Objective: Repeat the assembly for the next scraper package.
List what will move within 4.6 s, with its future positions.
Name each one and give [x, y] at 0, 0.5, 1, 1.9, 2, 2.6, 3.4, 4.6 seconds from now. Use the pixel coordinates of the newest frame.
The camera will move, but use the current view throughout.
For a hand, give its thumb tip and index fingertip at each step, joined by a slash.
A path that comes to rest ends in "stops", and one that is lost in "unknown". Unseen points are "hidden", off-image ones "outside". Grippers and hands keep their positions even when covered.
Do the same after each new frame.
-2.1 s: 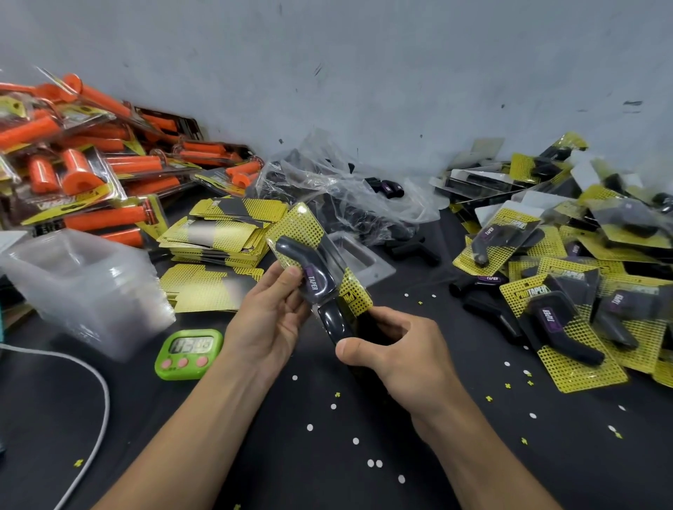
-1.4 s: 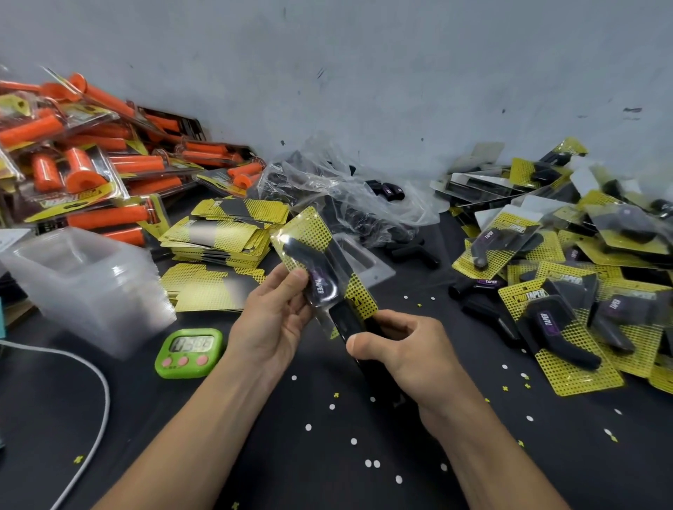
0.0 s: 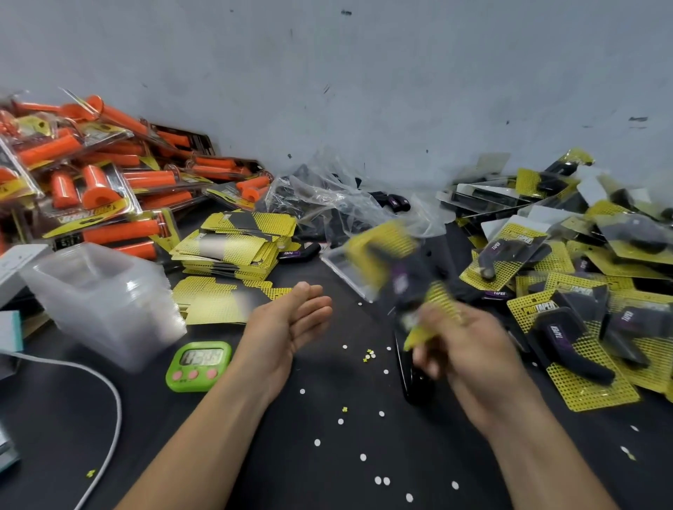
yellow carded blister package with black part: [402, 282] [565, 217] stops
clear plastic blister shell: [347, 271] [347, 271] [338, 267] [362, 273] [366, 262] [333, 368] [377, 376] [377, 376]
yellow and black backing card: [226, 302] [227, 299] [238, 295] [240, 294] [237, 292] [243, 287] [362, 292] [362, 308]
black angled part with purple label: [499, 327] [499, 327] [499, 327] [499, 327] [499, 327] [499, 327] [499, 327] [461, 303]
left hand: [309, 288]/[323, 293] [305, 306]/[267, 271] [281, 323]/[295, 284] [288, 300]/[283, 283] [283, 295]/[288, 284] [253, 304]/[254, 255] [373, 336]/[370, 257] [325, 341]/[359, 303]
right hand: [417, 305]/[413, 322] [375, 299]/[366, 287] [361, 302]/[356, 289] [355, 297]/[365, 260] [356, 284]/[368, 251] [325, 439]/[334, 418] [388, 314]/[377, 302] [479, 326]/[456, 286]

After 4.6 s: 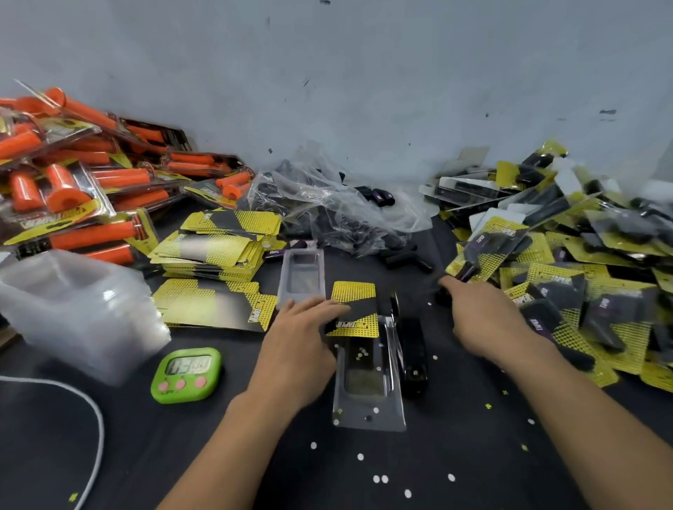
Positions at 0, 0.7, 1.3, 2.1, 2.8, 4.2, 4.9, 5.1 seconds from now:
clear plastic blister shell: [368, 376] [363, 384] [354, 371] [351, 352] [351, 334] [349, 315] [327, 302] [328, 289]
yellow and black backing card: [353, 309] [348, 298] [348, 298] [348, 298] [349, 255] [323, 344] [321, 352] [332, 358]
black angled part with purple label: [447, 297] [383, 292] [357, 365] [349, 326] [339, 316] hidden hidden hidden
left hand: [315, 342]/[348, 302] [335, 322]/[354, 310] [327, 327]/[334, 344] [346, 335]/[334, 313] [334, 326]/[325, 332] [306, 311]/[296, 306] [303, 320]/[293, 311] [301, 323]/[296, 314]
right hand: [465, 318]/[442, 280] [401, 282]/[395, 265] [357, 364]/[328, 360] [374, 309]/[359, 290] [369, 251]/[353, 238] [353, 371]/[335, 385] [339, 388]/[335, 343] [349, 389]/[350, 385]

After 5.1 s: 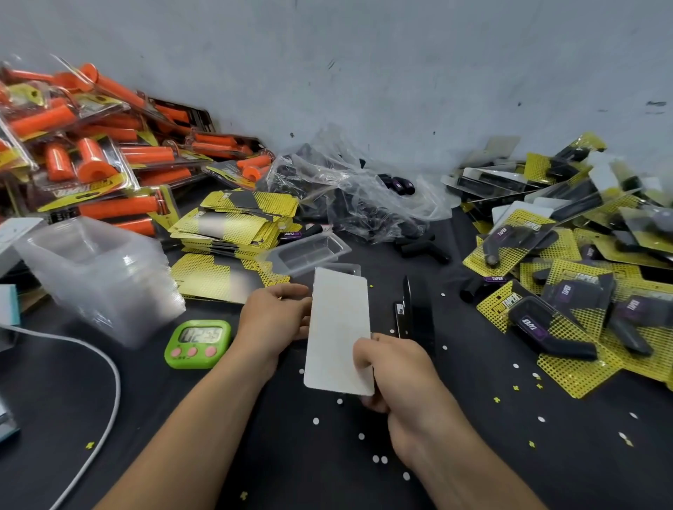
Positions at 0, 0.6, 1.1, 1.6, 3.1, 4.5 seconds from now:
clear plastic blister shell: [342, 271] [343, 294] [330, 290] [326, 284] [342, 270] [329, 299]
yellow and black backing card: [340, 331] [341, 346] [348, 352] [343, 359] [350, 338] [328, 305]
black angled part with purple label: hidden [342, 288] [326, 285] [324, 277] [346, 267] [337, 291]
left hand: [313, 303]/[309, 294] [314, 308]/[310, 295] [310, 311]/[314, 308] [307, 309]/[308, 304] [323, 280]/[318, 316] [337, 279]/[329, 276]
right hand: [356, 369]/[357, 365] [364, 365]/[350, 370] [378, 351]/[363, 334] [359, 356]/[347, 343] [353, 363]/[337, 343] [345, 358]/[337, 340]

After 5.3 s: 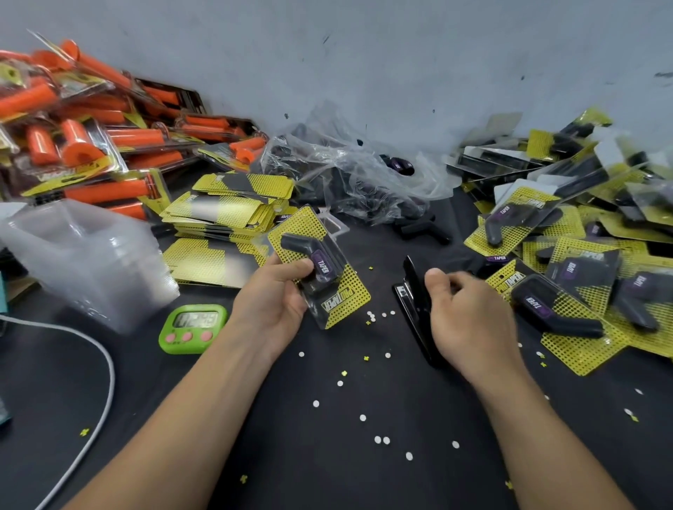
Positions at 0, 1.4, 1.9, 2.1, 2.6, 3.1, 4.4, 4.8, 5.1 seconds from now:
black stapler: [423, 310] [355, 313] [357, 314] [358, 317] [388, 315] hidden [410, 323] stops
clear plastic blister shell: [316, 268] [320, 248] [323, 249] [325, 249] [301, 252] [334, 258] hidden hidden hidden
yellow and black backing card: [319, 268] [322, 246] [325, 247] [327, 247] [303, 252] [337, 258] hidden hidden hidden
black angled part with purple label: [313, 258] [313, 244] [315, 245] [316, 245] [294, 247] [329, 249] hidden hidden hidden
clear plastic blister shell: [331, 223] [331, 223] [331, 223] [331, 223] [331, 223] [331, 223] [337, 251] [344, 254] [349, 269]
black angled part with purple label: [425, 228] [425, 228] [425, 228] [425, 228] [425, 228] [425, 228] [415, 232] [429, 247] [420, 254]
left hand: [315, 268]/[310, 239] [315, 251]/[320, 226] [317, 256]/[323, 229] [315, 258]/[323, 227] [299, 254]/[297, 231] [327, 258]/[341, 234] [334, 271]/[332, 257] [347, 260]/[317, 233] [337, 267]/[330, 257]
right hand: [433, 266]/[435, 291] [344, 322]/[353, 306] [346, 318]/[356, 305] [348, 314]/[361, 306] [372, 294]/[368, 296] [361, 293]/[359, 288] [411, 243]/[431, 219] [437, 252]/[424, 247] [427, 254]/[417, 254]

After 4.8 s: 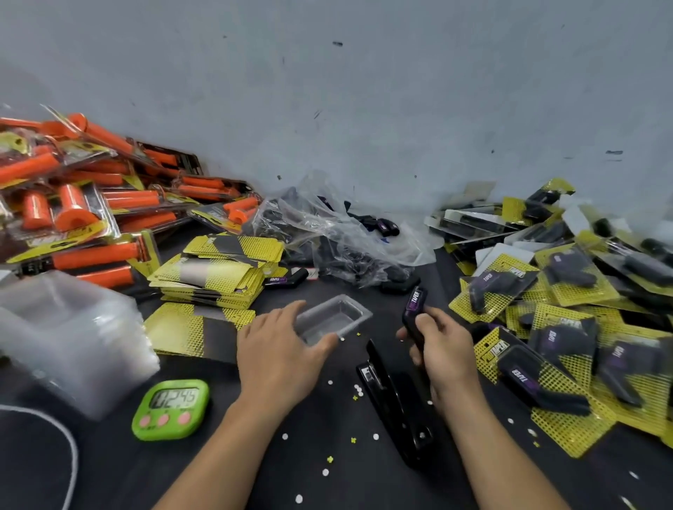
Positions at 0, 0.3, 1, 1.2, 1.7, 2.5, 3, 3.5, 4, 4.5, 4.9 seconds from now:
black stapler: [397, 405] [397, 405] [397, 405] [397, 405] [397, 405] [397, 405] [401, 380] [405, 353] [458, 394] stops
clear plastic blister shell: [331, 320] [335, 336] [326, 347] [314, 334] [293, 320] [332, 368] [337, 381] [344, 361] [341, 359] [344, 368] [341, 370]
clear plastic blister shell: hidden hidden hidden hidden [330, 316] [290, 291] stops
black angled part with purple label: [414, 313] [405, 322] [393, 332] [394, 328] [403, 322] [369, 334] [349, 344] [340, 355] [342, 354] [348, 353] [347, 360]
left hand: [333, 327]/[304, 298] [323, 337]/[316, 324] [298, 337]/[291, 351] [289, 323]/[290, 331] [305, 339]/[291, 348] [318, 370]/[303, 380] [339, 353]/[348, 336] [339, 341]/[327, 336] [327, 347]/[325, 320] [309, 323]/[310, 320] [273, 327]/[268, 313]
right hand: [422, 318]/[409, 313] [412, 322]/[402, 323] [401, 337]/[391, 328] [403, 332]/[392, 325] [409, 331]/[402, 320] [381, 336]/[368, 317] [347, 336]/[344, 325] [405, 350]/[406, 292] [350, 370]/[340, 362] [340, 361]/[348, 370] [369, 358]/[350, 330]

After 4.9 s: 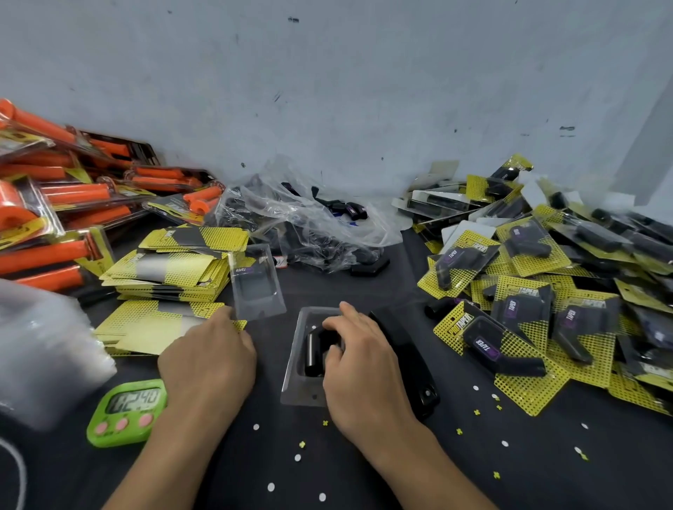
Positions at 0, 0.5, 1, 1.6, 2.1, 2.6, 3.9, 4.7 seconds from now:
clear plastic blister shell: [312, 355] [316, 354] [321, 353] [321, 353] [342, 339] [338, 333] [334, 324] [345, 312]
black angled part with purple label: [318, 345] [318, 343] [319, 340] [319, 340] [340, 331] [338, 322] [332, 322] [348, 314]
yellow and black backing card: [168, 329] [331, 315] [362, 306] [382, 323] [403, 325] [357, 343] [362, 365] [360, 398]
left hand: [240, 319]/[234, 305] [329, 350]/[342, 343] [273, 319]/[297, 294] [298, 331]/[295, 288] [318, 318]/[307, 293] [325, 324]/[316, 303] [315, 331]/[305, 290] [330, 341]/[324, 276]
right hand: [339, 341]/[319, 315] [348, 302]/[316, 320] [385, 309]/[369, 318] [379, 332]/[373, 330] [401, 340]/[385, 327] [343, 353]/[348, 327] [339, 362]/[375, 331] [356, 374]/[357, 329]

